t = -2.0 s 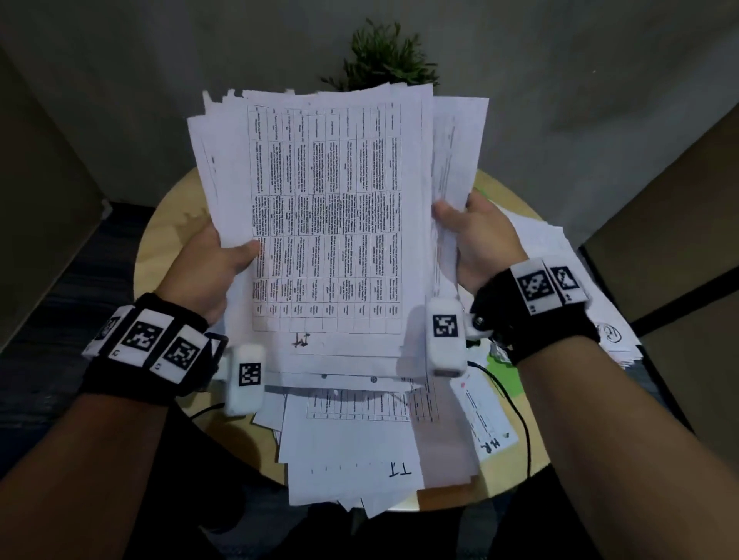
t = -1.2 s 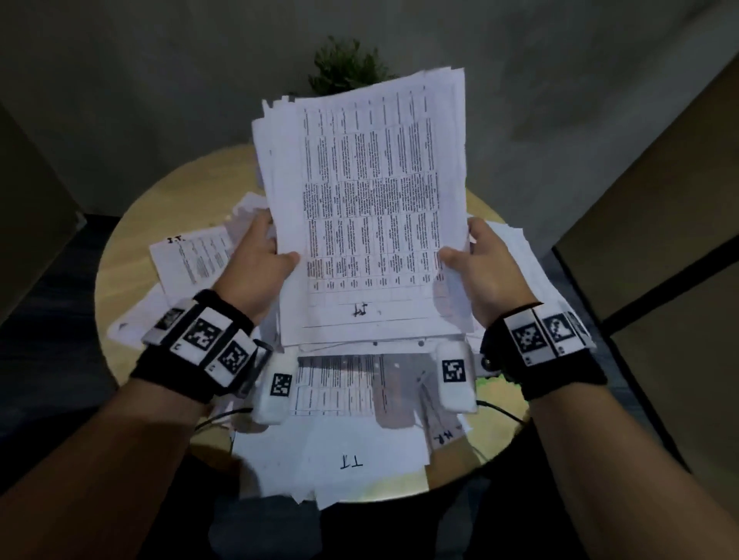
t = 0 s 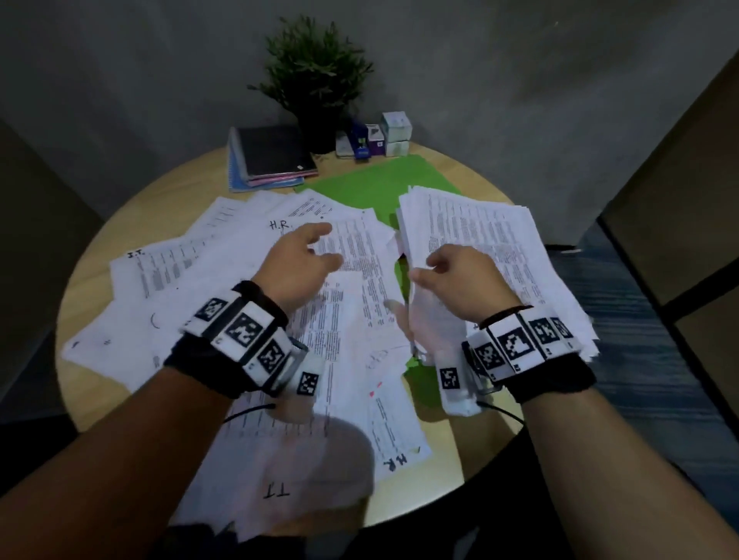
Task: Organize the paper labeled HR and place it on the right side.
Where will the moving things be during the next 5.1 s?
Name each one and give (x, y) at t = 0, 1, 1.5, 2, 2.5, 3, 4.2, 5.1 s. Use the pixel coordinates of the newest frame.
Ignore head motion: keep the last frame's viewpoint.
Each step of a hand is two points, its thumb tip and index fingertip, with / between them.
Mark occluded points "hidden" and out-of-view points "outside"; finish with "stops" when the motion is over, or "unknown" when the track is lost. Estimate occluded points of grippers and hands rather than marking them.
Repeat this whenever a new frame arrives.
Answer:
bunch of printed sheets marked IT: (356, 275) (292, 305) (339, 301) (321, 296) (344, 283) (331, 287) (321, 261) (374, 241)
left hand: (339, 252)/(329, 222) (216, 277)/(225, 269) (233, 322)/(224, 282) (189, 250)/(198, 250) (227, 271)/(223, 262) (214, 257)/(220, 253) (258, 288)/(252, 260) (292, 291)/(231, 270)
right hand: (409, 268)/(427, 262) (343, 289)/(350, 286) (391, 267)/(383, 261) (376, 269)/(363, 257) (386, 259)/(382, 251) (378, 268)/(375, 265) (371, 271)/(365, 249) (424, 253)/(415, 232)

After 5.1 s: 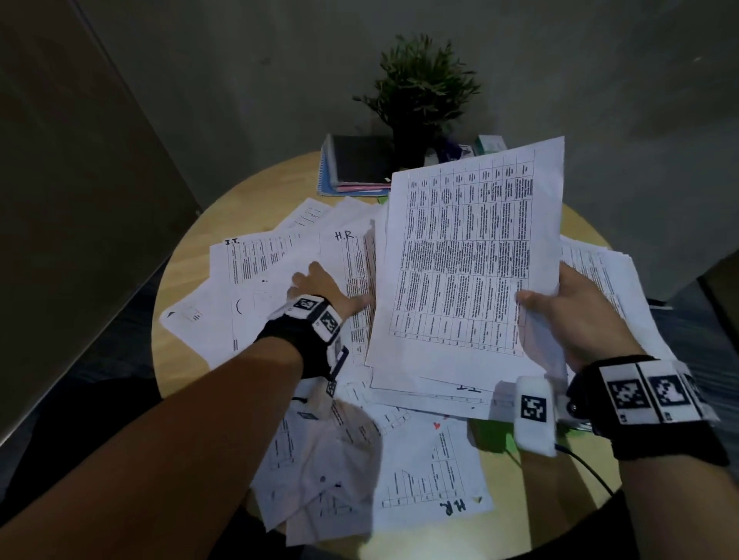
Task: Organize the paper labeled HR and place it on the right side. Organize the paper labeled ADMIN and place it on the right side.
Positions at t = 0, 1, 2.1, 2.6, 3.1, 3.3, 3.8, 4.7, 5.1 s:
bunch of printed sheets marked IT: (464, 268) (421, 240) (576, 301) (575, 307) stops
bunch of printed sheets marked IT and ADMIN: hidden hidden (473, 344) (473, 344) (473, 344) (329, 321) (357, 297) (281, 285) (299, 270)
left hand: (367, 302)/(311, 271) (334, 226)/(342, 221) (558, 338)/(511, 294) (433, 266)/(417, 233) (314, 307)/(312, 285) (316, 308)/(309, 282) (321, 301)/(303, 271) (262, 293)/(267, 262) (292, 284)/(288, 254)
right hand: (518, 291)/(511, 266) (478, 279)/(481, 242) (628, 341)/(634, 346) (541, 286)/(552, 278) (425, 323)/(451, 308) (433, 312)/(444, 306) (469, 287)/(470, 300) (427, 324)/(437, 313) (452, 272)/(442, 253)

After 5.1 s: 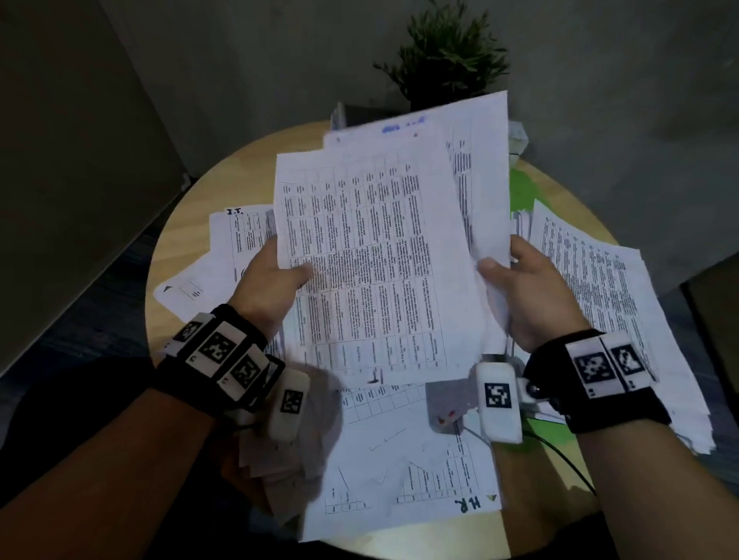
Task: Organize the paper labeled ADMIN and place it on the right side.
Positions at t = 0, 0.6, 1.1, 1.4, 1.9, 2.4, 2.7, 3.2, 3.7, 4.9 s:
bunch of printed sheets marked IT and ADMIN: (375, 260) (340, 244) (279, 232) (248, 224) (177, 223) (127, 224) (210, 225) (229, 236) (171, 238) (151, 213)
left hand: (307, 265)/(302, 231) (267, 242)/(270, 207) (239, 245)/(244, 210) (276, 244)/(279, 211) (265, 244)/(269, 212) (238, 233)/(241, 199) (202, 236)/(201, 193) (236, 244)/(241, 211) (250, 240)/(256, 210) (237, 234)/(243, 196)
right hand: (481, 264)/(470, 243) (446, 264)/(448, 288) (462, 294)/(463, 297) (475, 251)/(470, 227) (426, 237)/(419, 232) (404, 245)/(402, 255) (395, 319)/(446, 298) (451, 253)/(448, 237) (396, 241)/(375, 223) (463, 244)/(454, 212)

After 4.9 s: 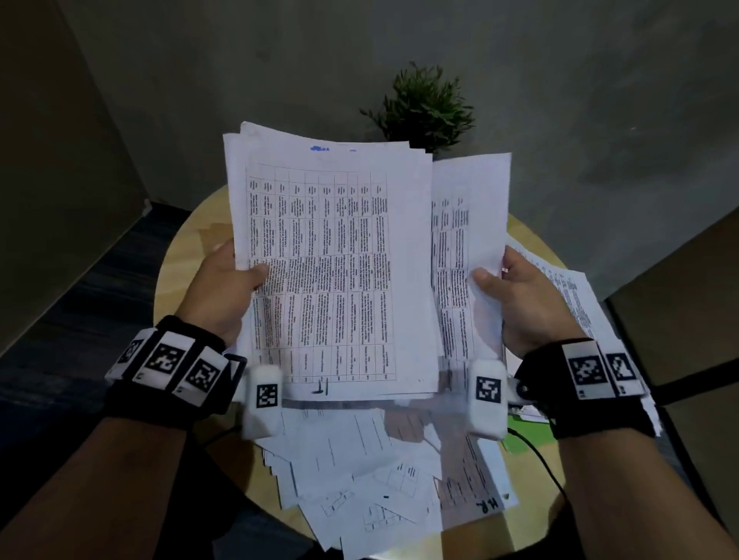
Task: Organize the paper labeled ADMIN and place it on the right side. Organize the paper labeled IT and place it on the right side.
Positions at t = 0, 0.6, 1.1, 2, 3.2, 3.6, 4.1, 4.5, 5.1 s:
bunch of printed sheets marked IT and ADMIN: (344, 271) (360, 277) (328, 252) (351, 260) (562, 335) (563, 337) (568, 332) stops
bunch of sheets with printed tables: hidden hidden hidden hidden (423, 334) (423, 334) (423, 334) (391, 336) (334, 276)
left hand: (264, 268)/(267, 232) (297, 271)/(296, 240) (254, 262)/(254, 217) (268, 270)/(272, 231) (528, 323)/(497, 289) (556, 329)/(506, 290) (404, 284)/(388, 256) (346, 306)/(336, 288) (284, 280)/(282, 249)
right hand: (473, 275)/(463, 248) (445, 249)/(438, 255) (411, 258)/(408, 266) (446, 262)/(438, 242) (611, 347)/(618, 351) (594, 346)/(608, 358) (489, 317)/(492, 302) (438, 349)/(458, 332) (426, 304)/(439, 326)

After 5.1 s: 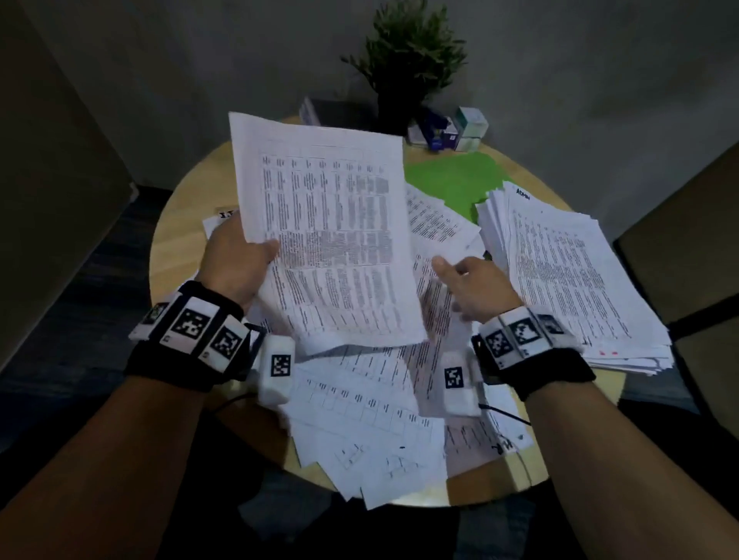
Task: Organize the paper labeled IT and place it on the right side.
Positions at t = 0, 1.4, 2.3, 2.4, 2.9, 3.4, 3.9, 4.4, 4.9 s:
bunch of sheets with printed tables: (329, 237) (320, 241) (353, 245) (337, 240) (268, 229) (287, 231) (327, 226) (362, 224) (520, 239)
left hand: (278, 245)/(272, 214) (248, 234)/(245, 207) (278, 237)/(281, 210) (258, 230)/(261, 203) (195, 228)/(200, 194) (212, 227)/(215, 198) (249, 224)/(249, 197) (288, 212)/(290, 195) (444, 261)/(453, 216)
right hand: (427, 257)/(442, 280) (425, 288)/(458, 313) (436, 184)/(422, 172) (438, 184)/(418, 195) (372, 288)/(427, 269) (441, 269)/(462, 261) (449, 235)/(447, 205) (426, 231)/(425, 221) (587, 254)/(592, 246)

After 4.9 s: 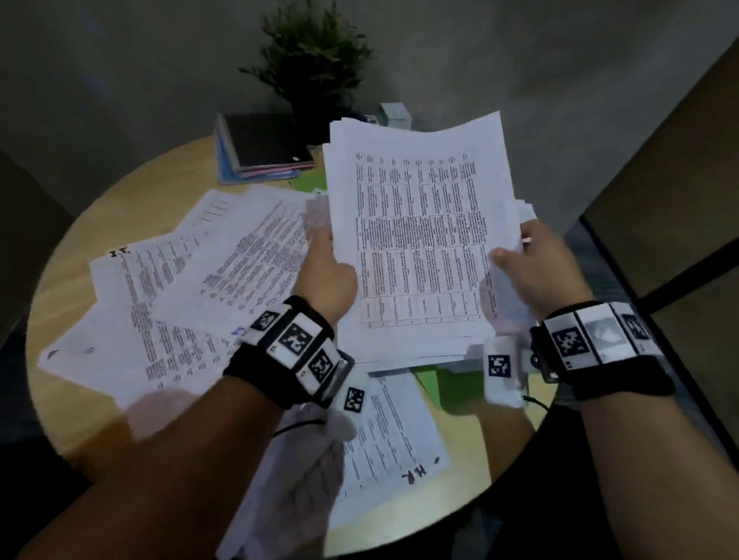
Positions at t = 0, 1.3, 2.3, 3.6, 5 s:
bunch of sheets with printed tables: (421, 240) (499, 268) stops
bunch of printed sheets with blue IT label: (248, 260) (248, 260) (140, 248) outside (43, 253)
left hand: (342, 275)/(348, 224) (212, 253)/(204, 224) (184, 273)/(171, 251) (44, 283)/(46, 253) (70, 270)/(67, 233)
right hand: (494, 247)/(501, 238) (378, 255)/(387, 256) (336, 254)/(327, 233) (294, 265)/(297, 250) (310, 246)/(308, 249)

